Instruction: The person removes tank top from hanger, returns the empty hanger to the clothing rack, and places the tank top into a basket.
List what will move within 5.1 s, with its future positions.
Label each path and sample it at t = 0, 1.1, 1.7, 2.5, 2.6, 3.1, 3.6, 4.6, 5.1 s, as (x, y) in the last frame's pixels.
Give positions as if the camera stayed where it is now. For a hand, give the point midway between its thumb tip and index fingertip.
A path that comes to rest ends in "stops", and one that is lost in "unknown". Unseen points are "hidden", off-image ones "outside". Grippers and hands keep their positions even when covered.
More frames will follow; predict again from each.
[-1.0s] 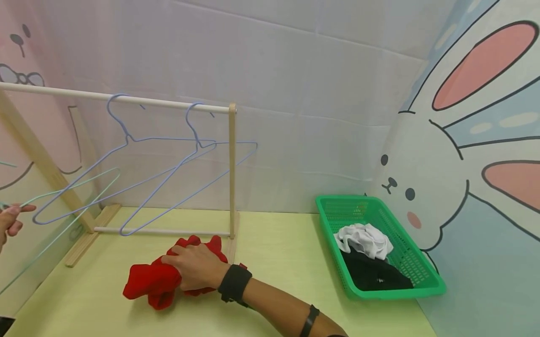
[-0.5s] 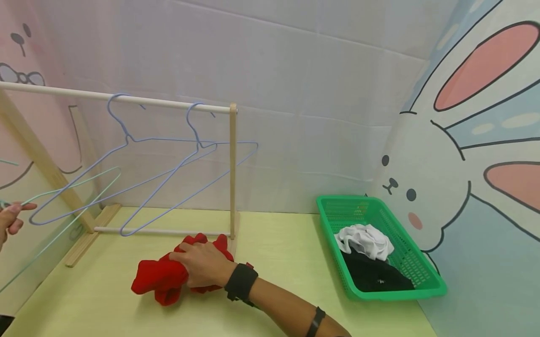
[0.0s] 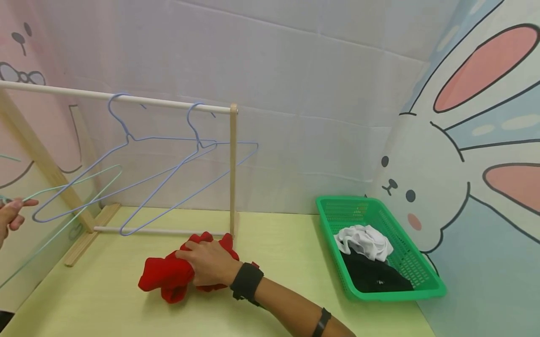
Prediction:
red tank top: (185, 268) (201, 263) (216, 263) (227, 260) (227, 260) (240, 256) (254, 250) (283, 239) hidden
light green wire hanger: (13, 204) hidden (23, 188) (26, 168) (26, 168) (31, 160) (36, 150) (47, 127) hidden
right hand: (183, 270) (200, 263) (213, 263) (224, 260) (225, 260) (236, 255) (250, 250) (280, 237) unknown

